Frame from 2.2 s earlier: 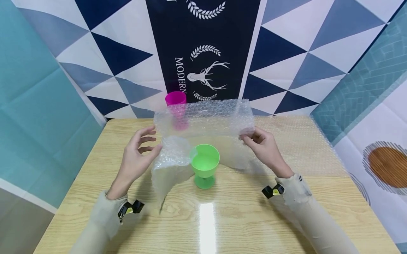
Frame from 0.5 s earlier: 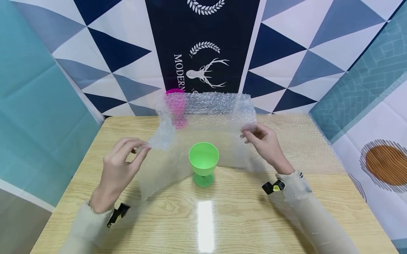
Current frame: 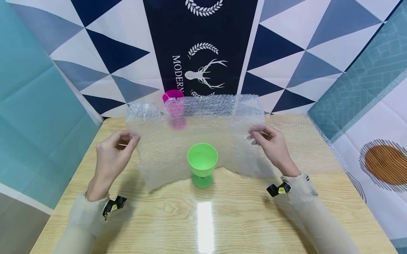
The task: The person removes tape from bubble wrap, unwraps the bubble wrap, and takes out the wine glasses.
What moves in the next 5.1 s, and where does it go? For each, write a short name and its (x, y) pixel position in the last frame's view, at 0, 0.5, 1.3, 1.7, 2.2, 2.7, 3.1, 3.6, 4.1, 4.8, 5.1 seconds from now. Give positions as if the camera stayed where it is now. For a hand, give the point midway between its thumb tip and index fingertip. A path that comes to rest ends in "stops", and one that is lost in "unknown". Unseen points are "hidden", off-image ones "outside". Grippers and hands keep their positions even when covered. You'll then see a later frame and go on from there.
clear bubble wrap sheet: (199, 133) (203, 126) (234, 136) (235, 153) stops
left hand: (143, 136) (145, 131) (171, 146) (181, 158) (195, 168) (204, 172) (209, 174) stops
right hand: (258, 131) (265, 126) (285, 145) (286, 154) (286, 158) (285, 157) (286, 157) (299, 144) (276, 154) (273, 163) (273, 163)

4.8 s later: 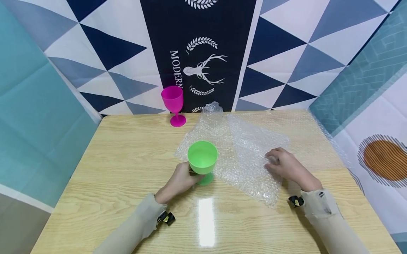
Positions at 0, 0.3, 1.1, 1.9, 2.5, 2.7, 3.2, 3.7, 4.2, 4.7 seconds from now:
green plastic wine glass: (203, 163) (202, 164) (194, 169) (180, 165) (166, 159) (163, 157) (155, 154) (152, 152) (149, 150) (148, 148)
left hand: (211, 171) (210, 172) (202, 176) (189, 170) (178, 163) (175, 161) (167, 160) (164, 158) (162, 156) (161, 156)

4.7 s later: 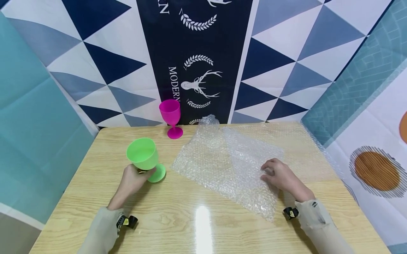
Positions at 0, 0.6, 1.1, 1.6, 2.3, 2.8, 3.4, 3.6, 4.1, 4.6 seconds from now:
green plastic wine glass: (145, 159) (146, 157) (145, 156) (145, 153) (147, 150) (148, 148) (148, 144) (149, 142) (149, 138) (148, 134)
left hand: (158, 167) (159, 165) (159, 164) (157, 162) (158, 159) (158, 157) (159, 154) (159, 152) (159, 148) (158, 144)

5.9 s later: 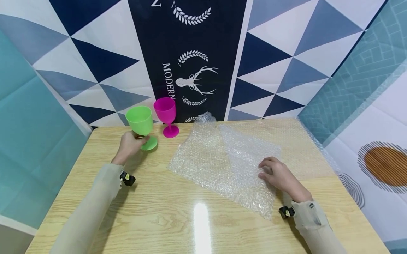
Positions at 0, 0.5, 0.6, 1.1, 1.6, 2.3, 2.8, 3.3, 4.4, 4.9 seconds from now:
green plastic wine glass: (142, 127) (140, 125) (140, 125) (143, 122) (145, 121) (140, 122) (140, 121) (143, 120) (146, 119) (146, 118)
left hand: (153, 137) (152, 136) (151, 136) (154, 132) (154, 131) (151, 133) (152, 132) (154, 130) (158, 129) (157, 128)

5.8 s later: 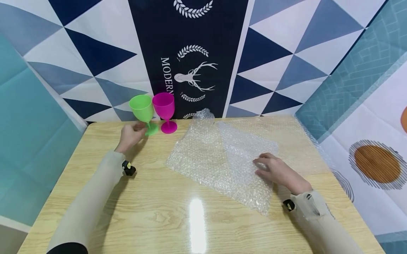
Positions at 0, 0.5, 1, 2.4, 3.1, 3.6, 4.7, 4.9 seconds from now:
clear bubble wrap sheet: (225, 158) (225, 158) (225, 158) (225, 158) (225, 160) (225, 162) (238, 157) (240, 156)
left hand: (152, 127) (159, 136) (174, 144) (184, 155) (181, 160) (179, 165) (194, 164) (197, 162)
right hand: (262, 166) (262, 166) (262, 166) (279, 170) (278, 186) (276, 179) (293, 168) (296, 165)

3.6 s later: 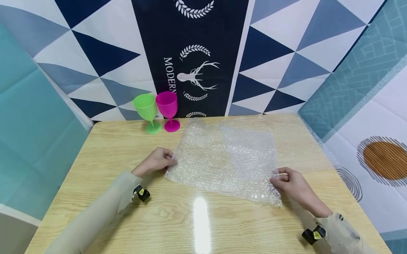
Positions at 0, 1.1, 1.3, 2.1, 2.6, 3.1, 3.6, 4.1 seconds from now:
clear bubble wrap sheet: (227, 159) (240, 155) (243, 153) (257, 145) (265, 143) (272, 143) (275, 145) (278, 147)
left hand: (182, 162) (197, 161) (200, 160) (216, 157) (227, 156) (238, 156) (244, 157) (248, 162)
right hand: (278, 176) (295, 166) (298, 162) (312, 151) (320, 146) (326, 144) (328, 146) (333, 149)

